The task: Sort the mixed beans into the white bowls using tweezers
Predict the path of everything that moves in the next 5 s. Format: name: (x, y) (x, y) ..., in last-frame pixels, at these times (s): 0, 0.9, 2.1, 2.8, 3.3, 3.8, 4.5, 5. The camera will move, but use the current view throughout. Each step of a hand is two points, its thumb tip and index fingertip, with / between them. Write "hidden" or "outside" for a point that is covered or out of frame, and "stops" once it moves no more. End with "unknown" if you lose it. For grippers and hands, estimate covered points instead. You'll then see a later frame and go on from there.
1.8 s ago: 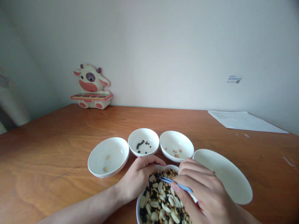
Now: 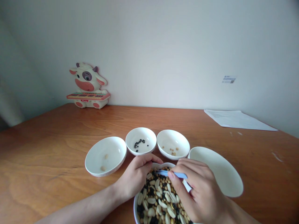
blue plastic tweezers: (171, 174) (169, 175) (167, 155) (172, 171) (168, 174) (166, 173) (174, 178) (167, 154)
black bean: hidden hidden hidden hidden hidden hidden (152, 174) (149, 146)
right hand: (173, 172)/(177, 187) (170, 173)/(173, 186) (169, 156)/(163, 161) (177, 171)/(175, 182) (168, 174)/(167, 184) (167, 172)/(162, 180) (177, 176)/(176, 188) (168, 156)/(165, 161)

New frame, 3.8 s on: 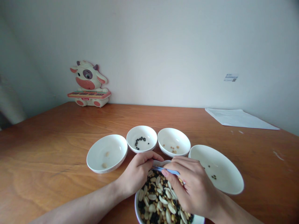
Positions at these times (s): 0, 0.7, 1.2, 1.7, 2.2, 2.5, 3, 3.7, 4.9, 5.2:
blue plastic tweezers: (166, 170) (174, 175) (168, 152) (172, 153) (183, 167) (178, 183) (178, 186) (176, 190) (197, 145) (197, 148)
black bean: hidden (153, 171) (149, 144) hidden hidden hidden hidden hidden hidden hidden
right hand: (168, 170)/(162, 177) (177, 174)/(176, 185) (169, 153)/(165, 159) (173, 156)/(170, 160) (187, 168)/(190, 182) (180, 184)/(183, 195) (179, 188)/(185, 200) (176, 191)/(186, 207) (198, 144)/(206, 160) (198, 149)/(204, 163)

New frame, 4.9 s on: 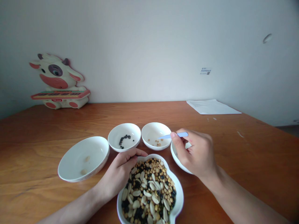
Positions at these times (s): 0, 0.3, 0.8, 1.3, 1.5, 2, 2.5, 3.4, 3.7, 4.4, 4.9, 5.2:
blue plastic tweezers: (173, 136) (172, 139) (157, 167) (159, 160) (159, 160) (159, 159) (159, 160) (159, 160) (159, 160) (166, 151) (173, 136) (172, 142)
yellow soybean: hidden hidden hidden hidden hidden hidden hidden hidden hidden (147, 150) (160, 139) hidden
right hand: (173, 135)/(181, 149) (173, 140)/(178, 152) (158, 168)/(162, 177) (159, 159)/(163, 170) (159, 160)/(164, 171) (160, 159)/(163, 171) (159, 160)/(166, 172) (158, 159)/(164, 172) (158, 159)/(164, 171) (167, 149)/(170, 161) (172, 135)/(178, 147) (172, 143)/(176, 154)

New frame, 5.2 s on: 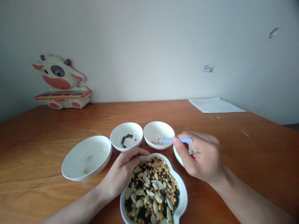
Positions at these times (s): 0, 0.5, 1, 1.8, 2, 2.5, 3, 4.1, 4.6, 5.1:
blue plastic tweezers: (175, 141) (162, 160) (161, 161) (161, 161) (161, 161) (162, 160) (162, 161) (176, 143) (168, 164) (171, 160)
right hand: (175, 142)/(179, 153) (162, 160)/(170, 171) (161, 160)/(168, 172) (160, 161)/(168, 172) (160, 161)/(169, 173) (161, 161)/(169, 171) (161, 160)/(171, 173) (177, 144)/(180, 156) (170, 163)/(177, 175) (170, 159)/(185, 172)

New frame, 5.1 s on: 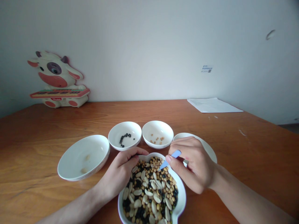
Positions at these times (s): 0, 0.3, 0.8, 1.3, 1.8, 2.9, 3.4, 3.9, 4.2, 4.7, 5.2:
blue plastic tweezers: (170, 159) (170, 160) (168, 161) (168, 161) (179, 136) (169, 160) (168, 159) (168, 157) (170, 150) (177, 132) (166, 150)
yellow soybean: hidden hidden hidden (156, 170) (160, 140) hidden hidden hidden hidden hidden hidden
yellow soybean: hidden hidden hidden hidden hidden hidden hidden (159, 168) (157, 162) (162, 137) hidden
right hand: (170, 158)/(184, 171) (169, 160)/(185, 171) (167, 161)/(181, 172) (167, 159)/(184, 172) (177, 136)/(187, 152) (167, 159)/(180, 168) (166, 158)/(182, 169) (166, 155)/(184, 168) (169, 146)/(185, 162) (176, 130)/(181, 145) (165, 149)/(176, 162)

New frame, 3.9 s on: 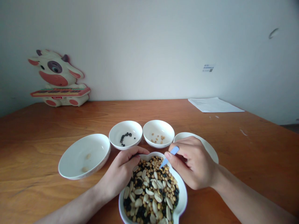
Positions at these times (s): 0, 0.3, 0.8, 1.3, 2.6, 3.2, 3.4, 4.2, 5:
blue plastic tweezers: (169, 157) (171, 149) (179, 131) (167, 149) (168, 160) (173, 150) (181, 135) (180, 134) (168, 161)
yellow soybean: (160, 168) (158, 162) (163, 136) hidden hidden hidden hidden hidden hidden
yellow soybean: hidden hidden hidden hidden hidden (157, 156) (162, 140) hidden hidden
right hand: (167, 155)/(186, 167) (170, 146)/(186, 161) (177, 130)/(183, 144) (166, 149)/(178, 161) (166, 161)/(167, 169) (174, 148)/(172, 157) (180, 135)/(176, 143) (179, 135)/(174, 140) (167, 161)/(165, 168)

